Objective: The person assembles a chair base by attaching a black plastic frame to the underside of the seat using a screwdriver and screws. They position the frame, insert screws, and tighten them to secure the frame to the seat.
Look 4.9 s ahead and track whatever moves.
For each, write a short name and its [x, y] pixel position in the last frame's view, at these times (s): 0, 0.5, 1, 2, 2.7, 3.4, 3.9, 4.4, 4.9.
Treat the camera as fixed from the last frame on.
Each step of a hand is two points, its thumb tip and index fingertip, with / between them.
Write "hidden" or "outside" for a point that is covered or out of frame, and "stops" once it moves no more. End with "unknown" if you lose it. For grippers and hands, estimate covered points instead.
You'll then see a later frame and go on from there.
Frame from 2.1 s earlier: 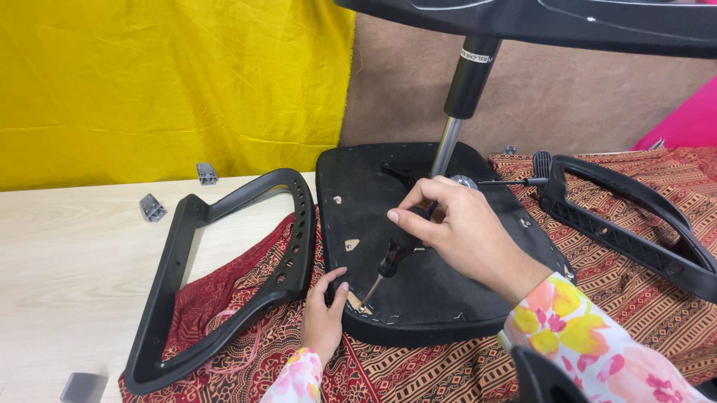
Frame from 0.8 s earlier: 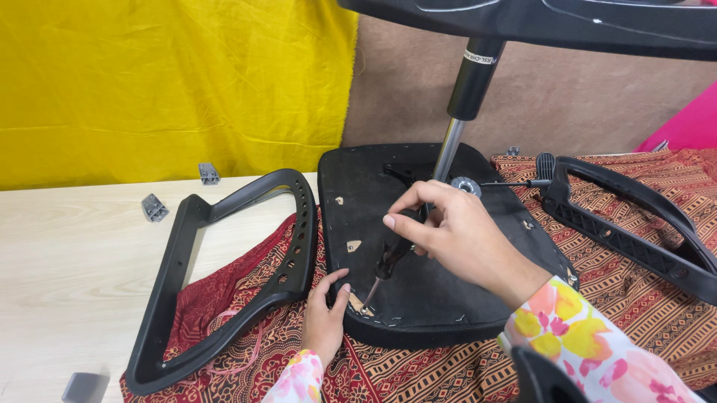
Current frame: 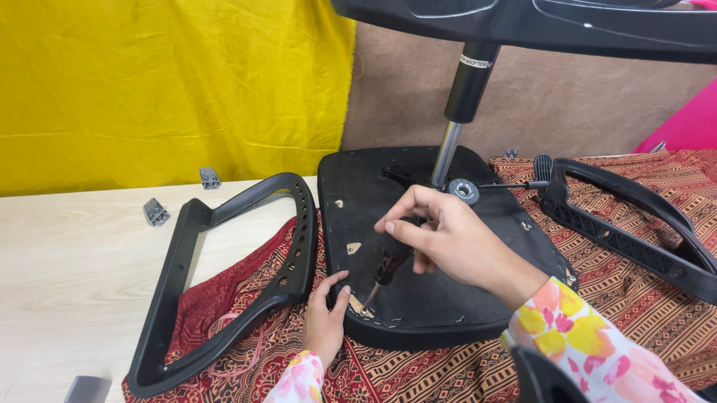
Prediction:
right hand: [390, 225]/[386, 223] [391, 225]/[386, 218] [400, 220]/[377, 223] [386, 226]/[387, 220] [395, 218]/[375, 208] [384, 226]/[371, 203] [390, 226]/[381, 223] [390, 222]/[379, 216] [398, 213]/[375, 205]

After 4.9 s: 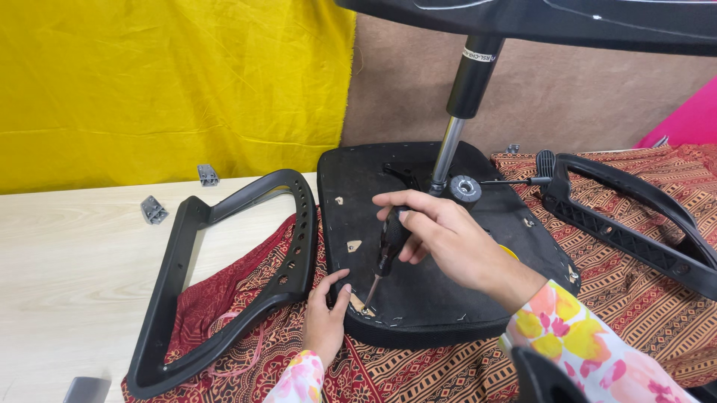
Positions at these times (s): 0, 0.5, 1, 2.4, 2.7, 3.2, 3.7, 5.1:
left hand: [349, 286]/[346, 272] [349, 286]/[346, 271] [349, 285]/[346, 271] [350, 285]/[347, 270] [350, 285]/[347, 270] [348, 284]/[346, 271] [359, 302]/[347, 267] [353, 291]/[346, 269]
right hand: [400, 212]/[376, 203] [384, 218]/[385, 221] [389, 221]/[382, 221] [392, 218]/[372, 199] [388, 218]/[377, 208] [393, 227]/[383, 219] [385, 233]/[385, 227] [382, 223]/[364, 206]

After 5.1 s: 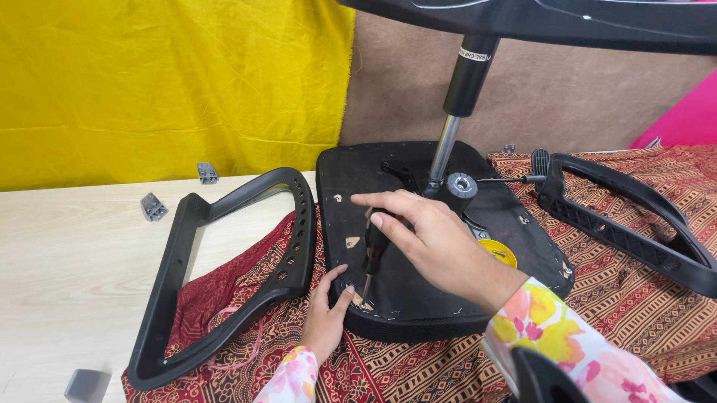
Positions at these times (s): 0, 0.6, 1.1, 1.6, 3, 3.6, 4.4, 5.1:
black-handled screwdriver: [373, 255] [376, 258] [377, 254] [375, 257] [375, 254] [384, 256] [385, 261] [389, 261]
right hand: [378, 217]/[361, 201] [380, 223]/[369, 208] [378, 218]/[368, 206] [375, 218]/[370, 206] [378, 215]/[368, 199] [392, 220]/[372, 199] [386, 224]/[384, 219] [398, 226]/[380, 208]

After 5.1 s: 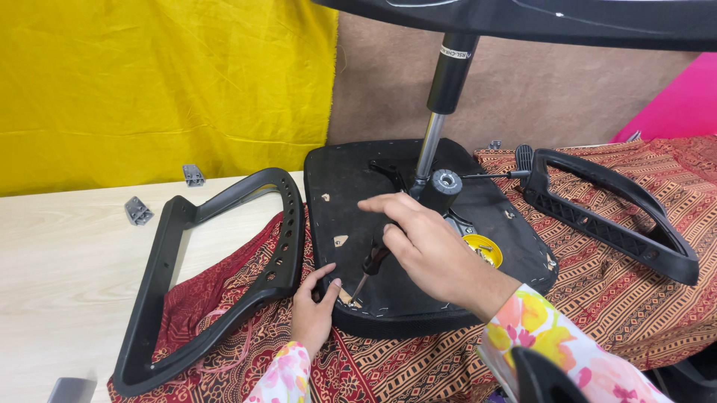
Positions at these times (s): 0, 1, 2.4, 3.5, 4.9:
black-handled screwdriver: [374, 257] [399, 246] [513, 272] [404, 261] [394, 253]
left hand: [338, 281]/[334, 265] [338, 282]/[331, 266] [456, 261]/[453, 253] [325, 235]/[329, 224] [337, 240]/[328, 226]
right hand: [382, 223]/[364, 206] [423, 212]/[425, 211] [492, 306]/[488, 287] [423, 297]/[421, 284] [411, 287]/[403, 270]

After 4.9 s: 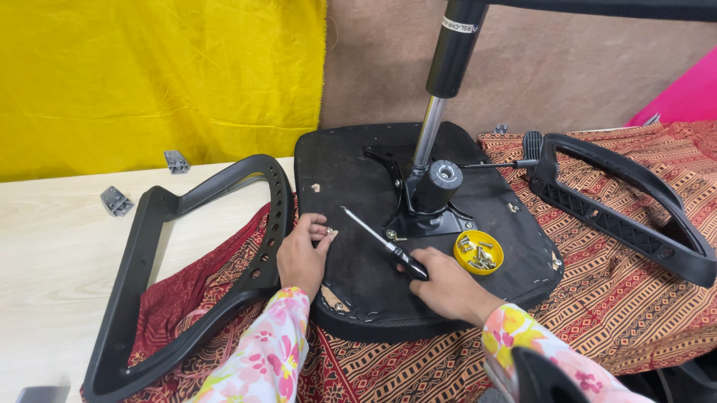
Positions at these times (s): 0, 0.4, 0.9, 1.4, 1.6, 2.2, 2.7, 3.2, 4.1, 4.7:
black-handled screwdriver: [393, 250] [380, 203] [365, 189] [360, 186] [358, 187] [340, 185] [329, 182] [322, 179] stops
left hand: [333, 235]/[323, 221] [333, 237]/[326, 232] [335, 237]/[327, 234] [335, 237]/[328, 234] [335, 237]/[328, 234] [335, 237]/[324, 223] [337, 234]/[326, 232] [337, 235]/[330, 235] [338, 238]/[325, 224] [335, 239]/[326, 238]
right hand: [412, 286]/[403, 268] [389, 214]/[403, 184] [362, 183]/[377, 156] [357, 181]/[372, 155] [356, 183]/[369, 156] [332, 150]/[342, 143] [319, 143]/[317, 131] [311, 142]/[290, 119] [299, 152]/[306, 144] [307, 135]/[293, 121]

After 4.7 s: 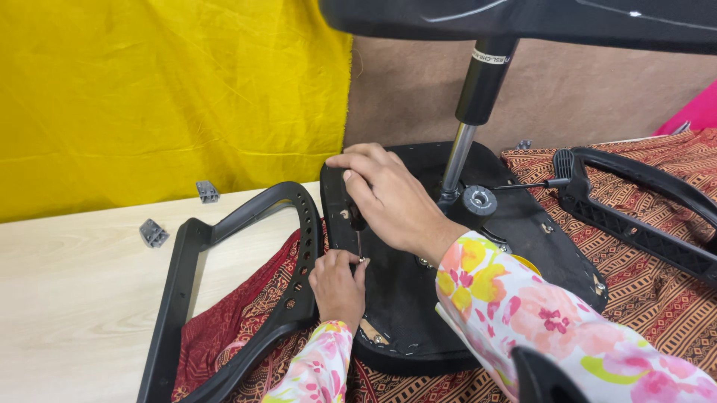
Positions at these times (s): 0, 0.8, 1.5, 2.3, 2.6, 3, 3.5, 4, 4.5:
black-handled screwdriver: [357, 215] [364, 218] [369, 217] [373, 214] [370, 217] [364, 211] [359, 218] [367, 218] [368, 216]
right hand: [345, 172]/[329, 158] [352, 186]/[342, 174] [359, 190]/[347, 180] [358, 184]/[355, 171] [356, 184]/[350, 173] [358, 179]/[344, 164] [350, 186]/[334, 167] [363, 182]/[342, 163] [363, 177]/[343, 159]

